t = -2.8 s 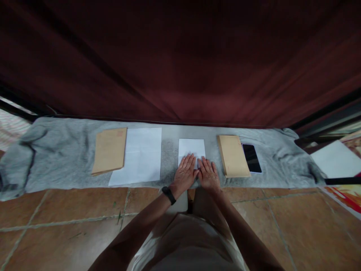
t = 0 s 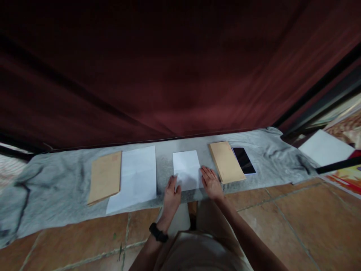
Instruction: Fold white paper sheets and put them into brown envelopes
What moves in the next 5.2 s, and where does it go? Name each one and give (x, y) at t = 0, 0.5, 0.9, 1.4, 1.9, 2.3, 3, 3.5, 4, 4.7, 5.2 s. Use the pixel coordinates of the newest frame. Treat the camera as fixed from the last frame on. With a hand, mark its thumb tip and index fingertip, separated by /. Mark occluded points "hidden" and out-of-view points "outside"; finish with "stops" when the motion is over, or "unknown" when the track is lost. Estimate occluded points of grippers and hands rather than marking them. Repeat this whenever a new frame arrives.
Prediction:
folded white paper sheet: (187, 170) (189, 173) (192, 178) (194, 182) (181, 170) (185, 167) stops
left hand: (178, 186)/(178, 177) (181, 188)/(179, 179) (177, 188)/(180, 181) (180, 185)/(178, 181) (173, 173)/(171, 174) (176, 170)/(175, 167) (176, 169)/(175, 166) (187, 172)/(186, 162) (190, 169)/(190, 159) (189, 182)/(190, 171) (190, 188)/(191, 179)
right hand: (204, 178)/(199, 169) (209, 181)/(202, 171) (206, 173)/(198, 170) (195, 166)/(190, 166) (196, 171)/(191, 163) (205, 166)/(205, 159) (193, 173)/(190, 164) (192, 174)/(190, 164) (197, 173)/(194, 166) (197, 173)/(193, 165) (188, 171)/(185, 164)

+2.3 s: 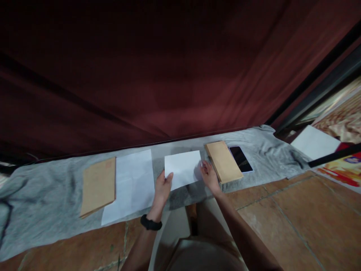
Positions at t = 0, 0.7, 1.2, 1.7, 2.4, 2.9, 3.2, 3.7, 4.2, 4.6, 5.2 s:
left hand: (174, 173)/(173, 170) (174, 171)/(173, 169) (185, 174)/(184, 164) (188, 171)/(187, 161) (188, 184)/(188, 173) (189, 191)/(190, 181) (189, 191)/(191, 181) (188, 185)/(188, 175) (178, 181)/(173, 170) (171, 176)/(165, 167) (170, 168)/(170, 169)
right hand: (203, 167)/(203, 160) (191, 174)/(189, 166) (190, 176)/(188, 166) (195, 175)/(192, 167) (195, 175)/(191, 167) (186, 173)/(182, 167) (186, 168)/(183, 161) (188, 171)/(185, 164) (199, 171)/(198, 162) (203, 172)/(202, 163) (202, 172)/(203, 162)

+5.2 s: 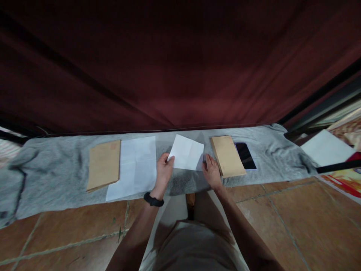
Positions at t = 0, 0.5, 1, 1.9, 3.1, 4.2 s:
folded white paper sheet: (186, 153) (189, 165) (189, 168) (187, 161) stops
left hand: (173, 156)/(173, 158) (185, 180)/(190, 179) (180, 179)/(180, 169) (177, 169)/(173, 157) (184, 172)/(184, 162) (184, 171)/(183, 160)
right hand: (204, 164)/(205, 154) (206, 170)/(205, 159) (205, 176)/(199, 172) (202, 166)/(201, 167) (198, 168)/(194, 160) (193, 167)/(193, 158)

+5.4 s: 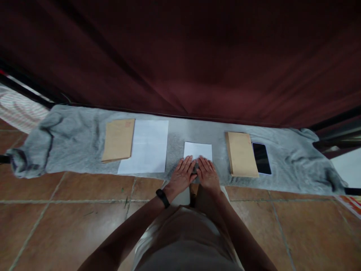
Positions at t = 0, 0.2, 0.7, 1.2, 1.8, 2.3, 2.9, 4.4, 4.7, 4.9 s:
folded white paper sheet: (198, 152) (198, 152) (198, 152) (198, 153) (201, 150) (197, 156) (199, 157) (197, 159) (200, 156) (205, 148)
left hand: (196, 175)/(195, 162) (196, 176)/(195, 162) (195, 177)/(194, 163) (194, 177)/(194, 163) (199, 161)/(199, 150) (197, 157)/(199, 157) (202, 169)/(200, 157) (208, 183)/(212, 172) (205, 183)/(209, 172) (197, 171)/(196, 161)
right hand: (198, 170)/(198, 160) (203, 171)/(203, 160) (209, 172)/(209, 162) (211, 163)/(213, 156) (208, 154)/(206, 160) (209, 162)/(208, 154) (201, 168)/(199, 156) (212, 156)/(210, 153) (213, 154)/(214, 156) (217, 155)/(218, 158)

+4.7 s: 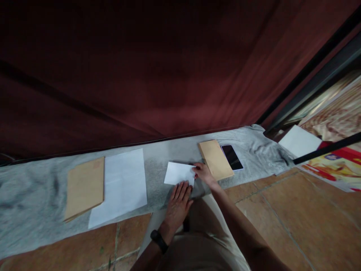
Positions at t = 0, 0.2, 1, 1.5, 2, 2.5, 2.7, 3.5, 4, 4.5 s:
folded white paper sheet: (180, 174) (181, 165) (175, 171) (176, 175) (175, 171) stops
left hand: (190, 200)/(191, 187) (179, 190)/(177, 180) unknown
right hand: (191, 168)/(193, 169) (193, 168)/(196, 170) (190, 171)/(192, 173) (190, 166)/(189, 167) (187, 166)/(184, 162) (188, 190)/(185, 179) (190, 191)/(188, 179) (187, 190)/(184, 180) (190, 185)/(188, 174) (188, 173)/(188, 164)

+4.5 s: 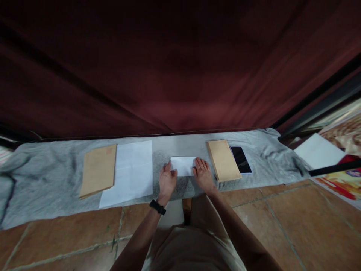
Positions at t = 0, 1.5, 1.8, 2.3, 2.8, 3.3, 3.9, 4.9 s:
folded white paper sheet: (183, 166) (180, 193) (184, 179) (187, 176) (188, 175) (205, 170) stops
brown envelope: (99, 170) (99, 170) (98, 169) (97, 170) (131, 164) (163, 173) (176, 174) (179, 182)
left hand: (175, 170)/(173, 163) (172, 176)/(173, 171) (106, 172)/(84, 173) (100, 175)/(80, 173) (142, 173)/(137, 170) (171, 182)/(166, 180) (179, 192)/(176, 192) (174, 194)/(179, 170)
right hand: (194, 169)/(195, 160) (194, 177)/(192, 177) (197, 174)/(198, 175) (200, 173)/(200, 174) (191, 173)/(193, 164) (186, 178)/(184, 176) (190, 175)/(187, 174) (195, 180)/(193, 177)

